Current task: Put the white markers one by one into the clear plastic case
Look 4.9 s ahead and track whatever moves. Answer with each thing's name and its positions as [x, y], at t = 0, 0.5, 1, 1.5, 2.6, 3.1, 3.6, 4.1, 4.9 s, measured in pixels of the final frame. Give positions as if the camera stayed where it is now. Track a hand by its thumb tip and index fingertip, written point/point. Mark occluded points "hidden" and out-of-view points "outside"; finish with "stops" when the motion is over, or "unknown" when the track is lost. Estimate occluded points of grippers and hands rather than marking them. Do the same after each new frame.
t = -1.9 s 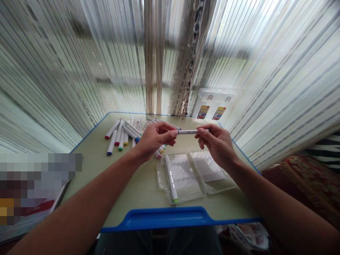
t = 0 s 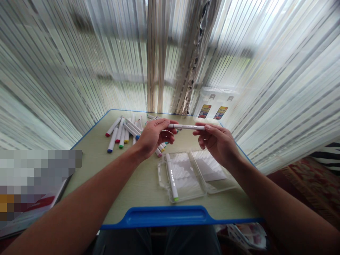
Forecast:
white marker with dark end: [187, 127] [195, 127] [194, 128] [192, 129] [189, 142] [187, 133] [188, 127] [191, 126] [186, 135]
left hand: [172, 121]/[178, 124] [182, 132]/[188, 124] [179, 126]/[184, 126] [181, 132]/[181, 131] [190, 145]/[181, 145] [181, 131]/[179, 133] [173, 124]/[177, 125] [177, 125]/[181, 124] [185, 138]/[181, 137]
right hand: [204, 126]/[197, 125] [209, 124]/[204, 124] [209, 125]/[204, 125] [207, 125]/[204, 126] [186, 145]/[192, 144] [195, 133]/[192, 133] [203, 127]/[197, 126] [206, 124]/[201, 124] [193, 135]/[197, 135]

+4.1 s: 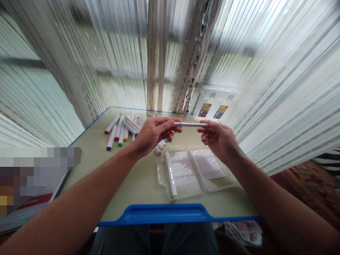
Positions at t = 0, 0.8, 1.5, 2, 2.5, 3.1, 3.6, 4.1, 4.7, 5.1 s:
white marker with dark end: [191, 125] [186, 133] [186, 134] [188, 127] [188, 130] [187, 138] [187, 137] [191, 133] [196, 130] [196, 132]
left hand: [177, 123]/[181, 122] [185, 136]/[181, 135] [186, 137]/[184, 137] [174, 124]/[181, 126] [178, 130]/[181, 131] [191, 142]/[186, 140] [190, 140]/[187, 140] [185, 135]/[190, 134] [182, 132]/[190, 129] [182, 134]/[188, 132]
right hand: [206, 122]/[201, 122] [193, 133]/[197, 133] [190, 136]/[195, 136] [201, 125]/[196, 126] [200, 127]/[194, 128] [187, 140]/[189, 138] [187, 141]/[189, 138] [193, 132]/[195, 133] [198, 127]/[200, 131] [197, 130]/[200, 133]

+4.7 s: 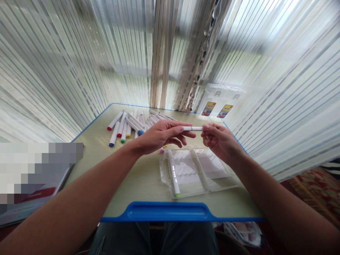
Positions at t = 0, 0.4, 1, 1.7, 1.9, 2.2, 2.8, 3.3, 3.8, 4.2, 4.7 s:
white marker with dark end: [201, 129] [200, 130] [194, 138] [192, 129] [190, 126] [192, 125] [194, 126] [192, 130] [193, 137] [192, 133] [192, 126]
left hand: [187, 130]/[195, 128] [186, 133]/[192, 131] [193, 141]/[188, 139] [179, 127]/[184, 128] [176, 124]/[182, 125] [175, 119]/[182, 122] [182, 124]/[185, 125] [187, 131]/[183, 131] [195, 142]/[183, 140] [191, 134]/[184, 134] [179, 121]/[183, 123]
right hand: [203, 126]/[204, 129] [201, 129]/[204, 131] [189, 143]/[194, 141] [198, 130]/[196, 128] [203, 127]/[197, 125] [207, 123]/[198, 123] [210, 120]/[202, 124] [199, 129]/[200, 131] [192, 140]/[201, 139] [193, 137]/[198, 136] [206, 124]/[199, 124]

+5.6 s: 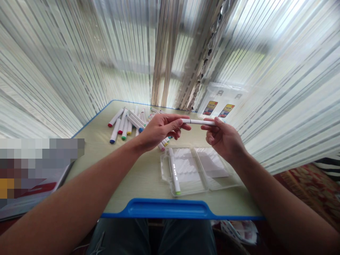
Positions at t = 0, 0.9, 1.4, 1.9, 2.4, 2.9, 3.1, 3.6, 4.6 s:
white marker with dark end: [199, 122] [194, 125] [193, 127] [193, 133] [196, 136] [192, 125] [193, 123] [195, 122] [194, 132]
left hand: [186, 123]/[191, 120] [183, 124]/[184, 124] [186, 127]/[183, 127] [194, 136]/[182, 136] [196, 140]/[189, 139] [181, 123]/[184, 125] [178, 119]/[184, 121] [178, 116]/[184, 120] [193, 134]/[186, 136]
right hand: [213, 117]/[205, 120] [209, 121]/[201, 123] [207, 123]/[199, 125] [196, 135]/[196, 132] [192, 139]/[199, 138] [201, 127]/[198, 125] [207, 123]/[200, 122] [212, 120]/[203, 120] [199, 130]/[200, 132]

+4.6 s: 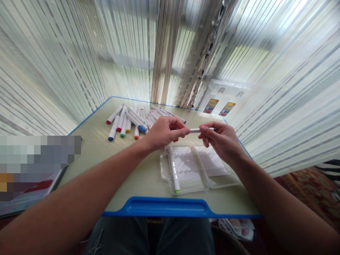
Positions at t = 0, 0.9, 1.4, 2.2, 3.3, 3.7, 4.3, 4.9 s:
white marker with dark end: [195, 130] [195, 129] [197, 124] [196, 128] [193, 127] [192, 123] [190, 126] [198, 135]
left hand: [194, 133]/[186, 134] [192, 127]/[192, 128] [183, 120]/[189, 121] [190, 129]/[186, 127] [184, 121]/[185, 124] [179, 115]/[181, 118] [191, 119]/[187, 120] [202, 145]/[203, 135]
right hand: [200, 129]/[201, 130] [201, 127]/[202, 131] [207, 121]/[205, 125] [201, 128]/[203, 129] [200, 128]/[198, 128] [206, 124]/[198, 122] [193, 135]/[192, 137] [191, 139]/[187, 135]

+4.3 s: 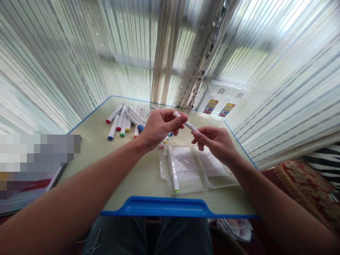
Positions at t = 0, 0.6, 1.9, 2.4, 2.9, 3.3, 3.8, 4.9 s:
white marker with dark end: [190, 126] [198, 135] [197, 144] [188, 126] [200, 127] [194, 136] [193, 139] [193, 121]
left hand: [190, 119]/[187, 120] [201, 145]/[202, 135] [199, 156]/[200, 145] [192, 121]/[191, 123] [186, 133]/[186, 131] [188, 138]/[189, 137] [186, 139]/[190, 140] [182, 115]/[182, 114]
right hand: [193, 135]/[192, 137] [191, 139]/[186, 135] [190, 143]/[183, 138] [191, 138]/[188, 135] [204, 128]/[205, 122] [196, 146]/[197, 132] [194, 149]/[196, 136] [204, 124]/[204, 127]

